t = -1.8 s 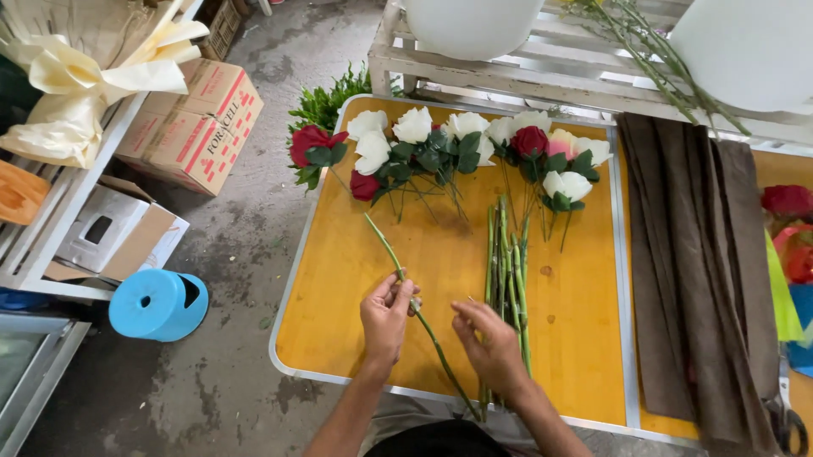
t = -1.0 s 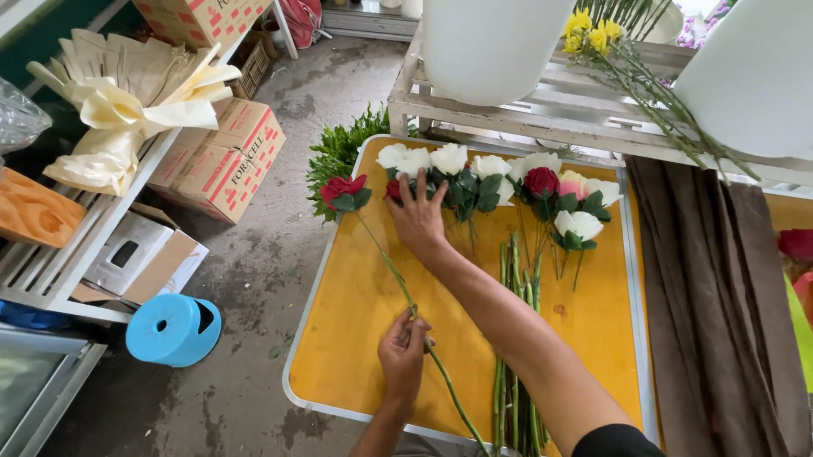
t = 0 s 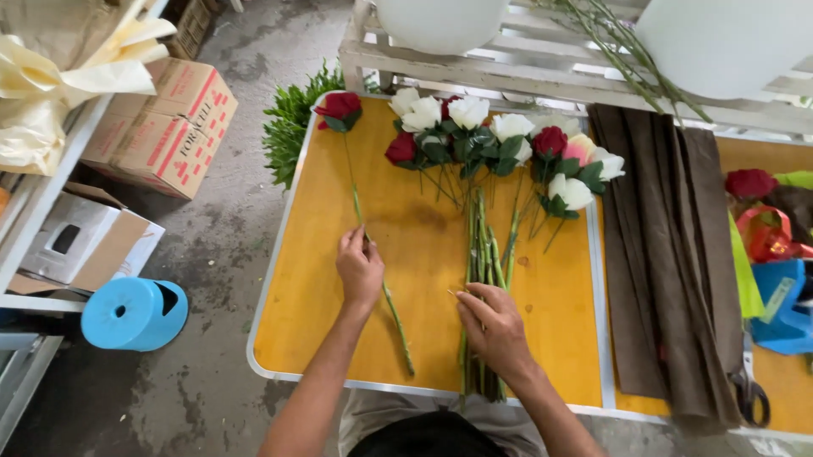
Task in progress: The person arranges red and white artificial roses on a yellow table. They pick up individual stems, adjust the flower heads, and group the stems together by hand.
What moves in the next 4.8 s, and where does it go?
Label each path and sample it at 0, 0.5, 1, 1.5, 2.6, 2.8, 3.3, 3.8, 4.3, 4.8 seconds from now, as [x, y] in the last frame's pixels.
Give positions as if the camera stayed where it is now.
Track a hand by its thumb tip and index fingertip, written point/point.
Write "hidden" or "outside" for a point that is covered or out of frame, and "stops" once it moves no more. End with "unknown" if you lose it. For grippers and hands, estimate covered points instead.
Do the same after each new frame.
red artificial rose: [403, 151] [403, 151] [403, 151] [403, 151] [403, 151] [403, 151] [403, 151] [547, 134] [789, 205] [712, 160]
green stem: hidden hidden [479, 288] [435, 283] [404, 263] [396, 303] [376, 315] [408, 322] [431, 354] [434, 355]
thin dark stem: hidden hidden [458, 301] [449, 327] [524, 262] [510, 264] hidden hidden hidden hidden
left hand: [371, 246]/[364, 227] [372, 245]/[371, 234] [403, 252]/[409, 243] [404, 241]/[409, 236] [376, 218]/[380, 207] [381, 237]/[384, 228] [382, 275]/[393, 256] [421, 279]/[437, 257] [445, 328]/[471, 317] [450, 325]/[473, 311]
right hand: [459, 306]/[457, 295] [481, 284]/[489, 272] [477, 302]/[483, 291] [439, 295]/[438, 281] [540, 313]/[540, 302] [522, 298]/[529, 280] [442, 196]/[438, 191] [493, 197]/[487, 196] [588, 275]/[586, 255] [548, 265]/[552, 261]

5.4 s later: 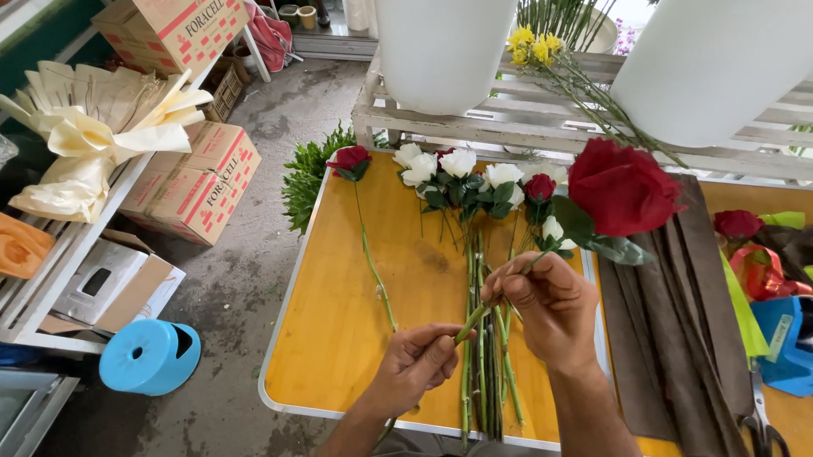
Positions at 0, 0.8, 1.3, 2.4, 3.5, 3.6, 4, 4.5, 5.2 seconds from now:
red artificial rose: [617, 193] [584, 198] [575, 201] [618, 267] [584, 293] [589, 293] [619, 315] [610, 318] [588, 324]
green stem: [429, 373] [437, 361] [443, 361] [404, 401] [340, 362] [333, 365] [300, 373] [306, 369] [302, 389]
left hand: [451, 343]/[471, 334] [458, 340]/[474, 329] [465, 343]/[479, 333] [482, 354]/[487, 347] [457, 325]/[459, 320] [465, 330]/[465, 320] [472, 340]/[478, 326] [476, 345]/[476, 333] [474, 348]/[465, 345]
right hand: [507, 280]/[512, 287] [516, 268]/[514, 280] [512, 275]/[511, 291] [526, 321]/[514, 324] [496, 317]/[489, 311] [499, 322]/[494, 314] [506, 347]/[501, 330] [498, 349]/[490, 334] [479, 346]/[480, 336]

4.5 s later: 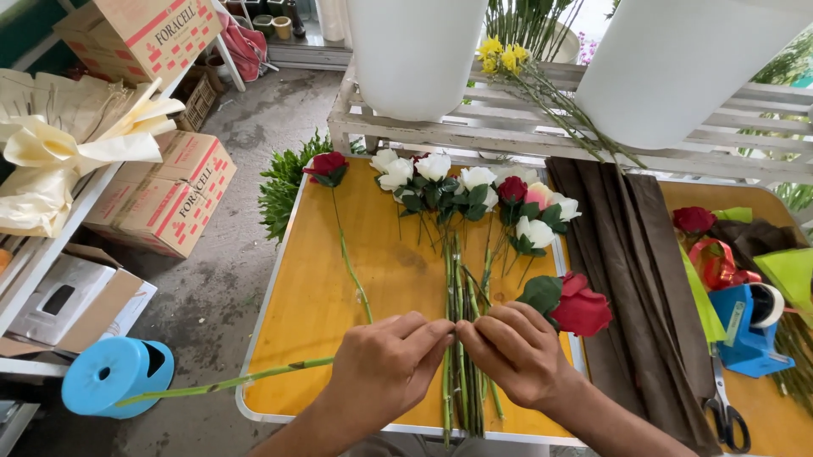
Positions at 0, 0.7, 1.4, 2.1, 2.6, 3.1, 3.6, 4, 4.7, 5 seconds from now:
red artificial rose: [572, 305] [552, 313] [546, 281] [528, 264] [491, 228] [361, 160] [351, 160] stops
green stem: [280, 371] [278, 392] [323, 392] [317, 393] [365, 346] [396, 316] [383, 294] [374, 293] [379, 298] [379, 298]
left hand: [449, 339]/[449, 327] [448, 344]/[440, 341] [447, 326]/[446, 320] [446, 319]/[447, 314] [421, 299]/[428, 294] [379, 227]/[371, 217] [371, 306]/[354, 287] [372, 303]/[356, 287] [371, 307]/[361, 293] [363, 304]/[356, 292]
right hand: [471, 342]/[462, 327] [453, 340]/[454, 331] [450, 325]/[452, 312] [445, 316]/[446, 308] [447, 297]/[434, 284] [407, 358]/[409, 331] [391, 319]/[391, 299] [376, 318]/[374, 301] [455, 331]/[458, 314] [483, 350]/[485, 333]

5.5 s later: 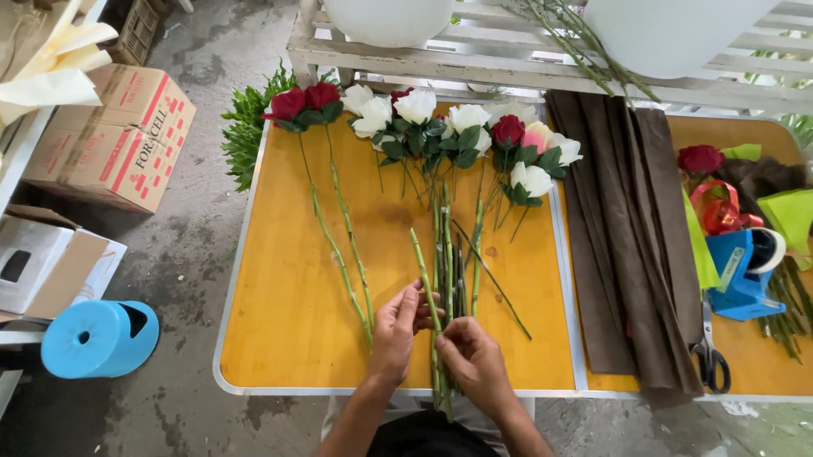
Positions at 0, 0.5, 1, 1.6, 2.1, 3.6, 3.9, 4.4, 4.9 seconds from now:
red artificial rose: [508, 132] [508, 132] [508, 132] [631, 121] [615, 116] [568, 202] [556, 208] [537, 215] [554, 198]
green stem: [436, 320] [384, 337] [393, 331] [432, 319] [441, 317] [438, 360] hidden hidden hidden
left hand: [413, 292]/[426, 284] [381, 308]/[384, 291] [400, 304]/[412, 291] [442, 324]/[441, 303] [450, 326]/[449, 305] [460, 334]/[473, 343] [457, 337]/[471, 348] [458, 340]/[472, 350] [452, 321]/[462, 336]
right hand: [438, 341]/[445, 344] [497, 219]/[497, 211] [507, 200]/[503, 204] [515, 231]/[520, 232] [506, 235]/[510, 236] [483, 295]/[489, 292] [479, 300]/[489, 300] [474, 310]/[483, 316] [490, 282]/[489, 280]

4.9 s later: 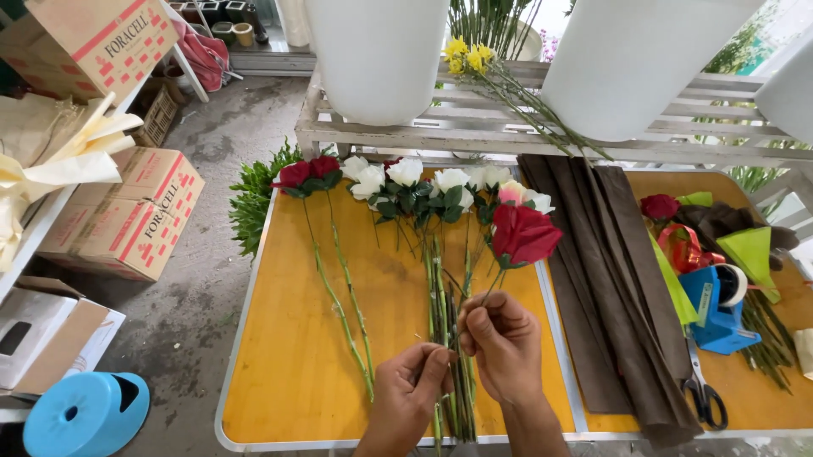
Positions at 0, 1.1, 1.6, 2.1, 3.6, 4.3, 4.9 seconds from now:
red artificial rose: [521, 237] [516, 250] [500, 243] [499, 254] [506, 241] [488, 218] [314, 151]
green stem: hidden hidden hidden hidden hidden [415, 379] [352, 298]
left hand: [445, 352]/[456, 368] [450, 357]/[454, 367] [452, 364]/[454, 389] [451, 365]/[452, 396] [440, 349]/[442, 367] [433, 352]/[436, 350] [347, 255]/[343, 252]
right hand: [476, 314]/[475, 312] [471, 324]/[469, 321] [467, 320]/[468, 329] [465, 330]/[461, 332] [454, 321]/[454, 323] [451, 291]/[453, 297] [505, 340]/[509, 336]

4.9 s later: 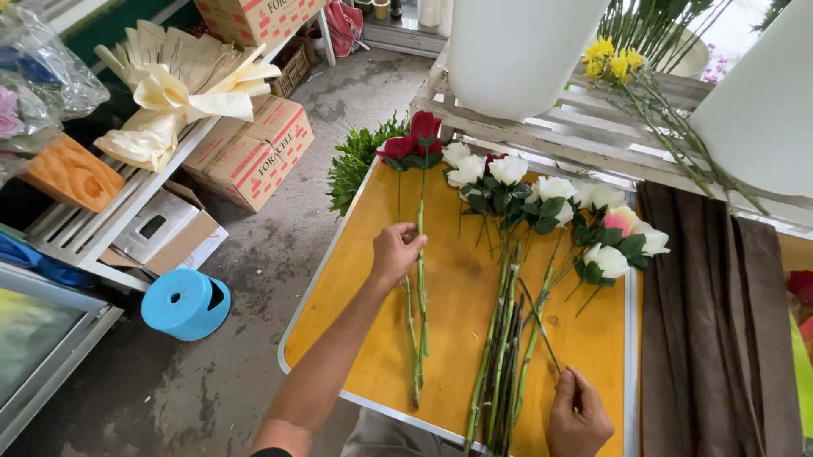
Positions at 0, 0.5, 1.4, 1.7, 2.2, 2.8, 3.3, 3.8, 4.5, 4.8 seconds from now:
red artificial rose: [424, 129] [412, 148] stops
green stem: [527, 349] [527, 349] [527, 349] [527, 349] [554, 351] [495, 372] [408, 341] stops
thin dark stem: [541, 328] [545, 324] [542, 290] [536, 273] [536, 273] [536, 273] [493, 279] hidden hidden hidden
white artificial rose: [508, 170] [508, 170] [508, 170] [508, 170] [508, 170] [508, 170] [508, 170] [562, 180] [588, 204] [588, 204]
left hand: [426, 237]/[423, 233] [416, 242]/[407, 230] [396, 304]/[392, 290] [401, 305]/[397, 288] [398, 308]/[396, 291] [460, 338]/[470, 332] [410, 315]/[413, 304] [407, 312]/[414, 307] [410, 313]/[416, 314] [410, 315]/[415, 307]
right hand: [565, 373]/[571, 370] [570, 369]/[573, 365] [548, 329]/[550, 323] [523, 349]/[536, 343] [557, 344]/[562, 338] [492, 393]/[495, 393] [501, 266]/[503, 264] [524, 243]/[531, 237] [506, 233]/[512, 244] [512, 230]/[509, 235]

